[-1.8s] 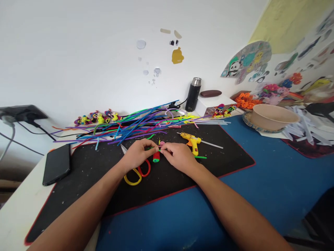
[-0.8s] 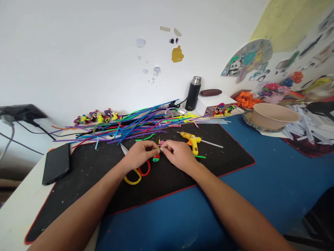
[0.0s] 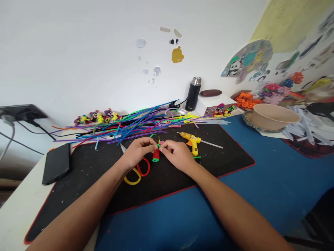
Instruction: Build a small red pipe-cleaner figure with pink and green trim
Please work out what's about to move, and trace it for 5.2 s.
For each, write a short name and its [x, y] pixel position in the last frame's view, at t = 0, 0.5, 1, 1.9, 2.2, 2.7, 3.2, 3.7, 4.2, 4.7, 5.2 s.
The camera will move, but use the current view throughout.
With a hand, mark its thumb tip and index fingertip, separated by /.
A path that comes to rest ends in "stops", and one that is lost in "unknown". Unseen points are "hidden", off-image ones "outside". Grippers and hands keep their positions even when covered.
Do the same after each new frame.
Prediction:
green pipe cleaner with zigzag end: [159, 146] [159, 147] [158, 145] [159, 145] [158, 144] [159, 144] [160, 144] [160, 139] [160, 142] stops
left hand: [160, 147]/[157, 150] [161, 150]/[158, 154] [154, 138]/[153, 145] [156, 142]/[151, 150] [154, 140]/[152, 146] [155, 142]/[155, 147] [156, 141]/[155, 146] [148, 132]/[151, 137] [157, 138]/[157, 143] [158, 139]/[156, 146] [160, 146]/[162, 144]
right hand: [161, 149]/[161, 151] [162, 150]/[160, 151] [164, 146]/[163, 147] [163, 145]/[164, 148] [161, 145]/[163, 146] [160, 146]/[162, 147] [160, 145]/[162, 147] [163, 141]/[165, 143] [163, 142]/[165, 144] [162, 143]/[164, 147] [162, 143]/[163, 148]

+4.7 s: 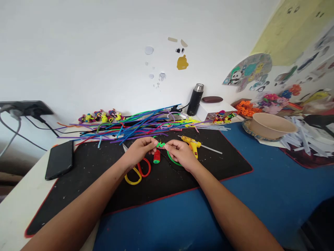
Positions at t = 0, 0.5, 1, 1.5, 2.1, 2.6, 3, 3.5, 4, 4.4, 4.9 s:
green pipe cleaner with zigzag end: [162, 145] [162, 146] [161, 150] [159, 152] stops
left hand: [161, 142]/[158, 148] [162, 148]/[164, 147] [159, 151]/[161, 147] [154, 152]/[155, 152] [153, 152]/[154, 153] [153, 154]/[154, 153] [154, 153]/[153, 154] [153, 151]/[152, 153] [157, 153]/[158, 150] [160, 162]/[161, 150] [160, 164]/[160, 151]
right hand: [164, 145]/[165, 149] [164, 145]/[165, 150] [164, 151]/[163, 154] stops

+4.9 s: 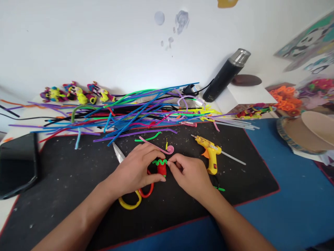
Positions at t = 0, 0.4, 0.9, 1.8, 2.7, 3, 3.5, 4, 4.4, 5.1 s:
green pipe cleaner with zigzag end: [163, 162] [164, 161] [164, 162] [164, 162] [164, 162] [163, 161] [167, 161] [168, 166] stops
left hand: [167, 181]/[166, 161] [157, 159]/[158, 160] [159, 159]/[160, 162] [159, 159]/[160, 163] [160, 157]/[162, 161] [167, 181]/[168, 158] [164, 167]/[169, 159] [169, 172]/[173, 167] [168, 170]/[168, 169] [170, 172]/[169, 169]
right hand: [170, 162]/[169, 166] [170, 163]/[170, 167] [170, 163]/[169, 166] [170, 164]/[170, 167] [170, 164]/[170, 166] [171, 164]/[170, 167] [174, 162]/[172, 166] [173, 167]/[173, 173] stops

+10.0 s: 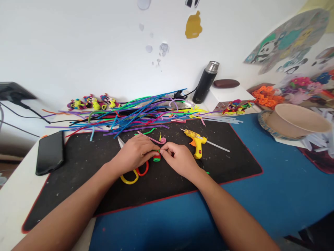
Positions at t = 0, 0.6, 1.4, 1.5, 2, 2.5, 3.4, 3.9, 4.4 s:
green pipe cleaner with zigzag end: [158, 151] [158, 152] [159, 150] [159, 150] [159, 150] [157, 152] [158, 145] [158, 144] [158, 150]
left hand: [159, 153]/[158, 151] [159, 153]/[157, 154] [159, 152]/[160, 151] [160, 152]/[160, 151] [157, 148]/[155, 154] [157, 149]/[152, 155] [150, 146]/[149, 150] [150, 146]/[154, 148] [159, 149]/[158, 153]

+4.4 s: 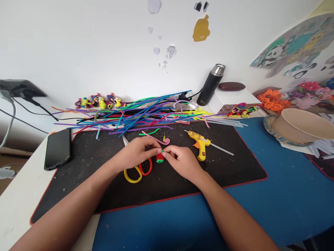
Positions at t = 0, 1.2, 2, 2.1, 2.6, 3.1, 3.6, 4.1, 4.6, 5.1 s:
green pipe cleaner with zigzag end: [162, 151] [160, 148] [163, 143] [164, 143] [164, 144] [161, 151] [160, 151] [166, 148] stops
left hand: [163, 149]/[162, 153] [158, 143]/[160, 144] [156, 145]/[156, 144] [155, 144]/[156, 144] [154, 145]/[157, 145] [150, 145]/[152, 146] [154, 149]/[155, 151] [158, 149]/[159, 151] [156, 148]/[156, 152] [160, 150]/[163, 148]
right hand: [164, 153]/[164, 158] [166, 151]/[164, 154] [166, 146]/[168, 152] [166, 147]/[168, 151] [167, 147]/[168, 152] [165, 149]/[163, 152] [160, 154]/[162, 159] [168, 147]/[169, 153] [167, 147]/[168, 153] [164, 151]/[166, 157]

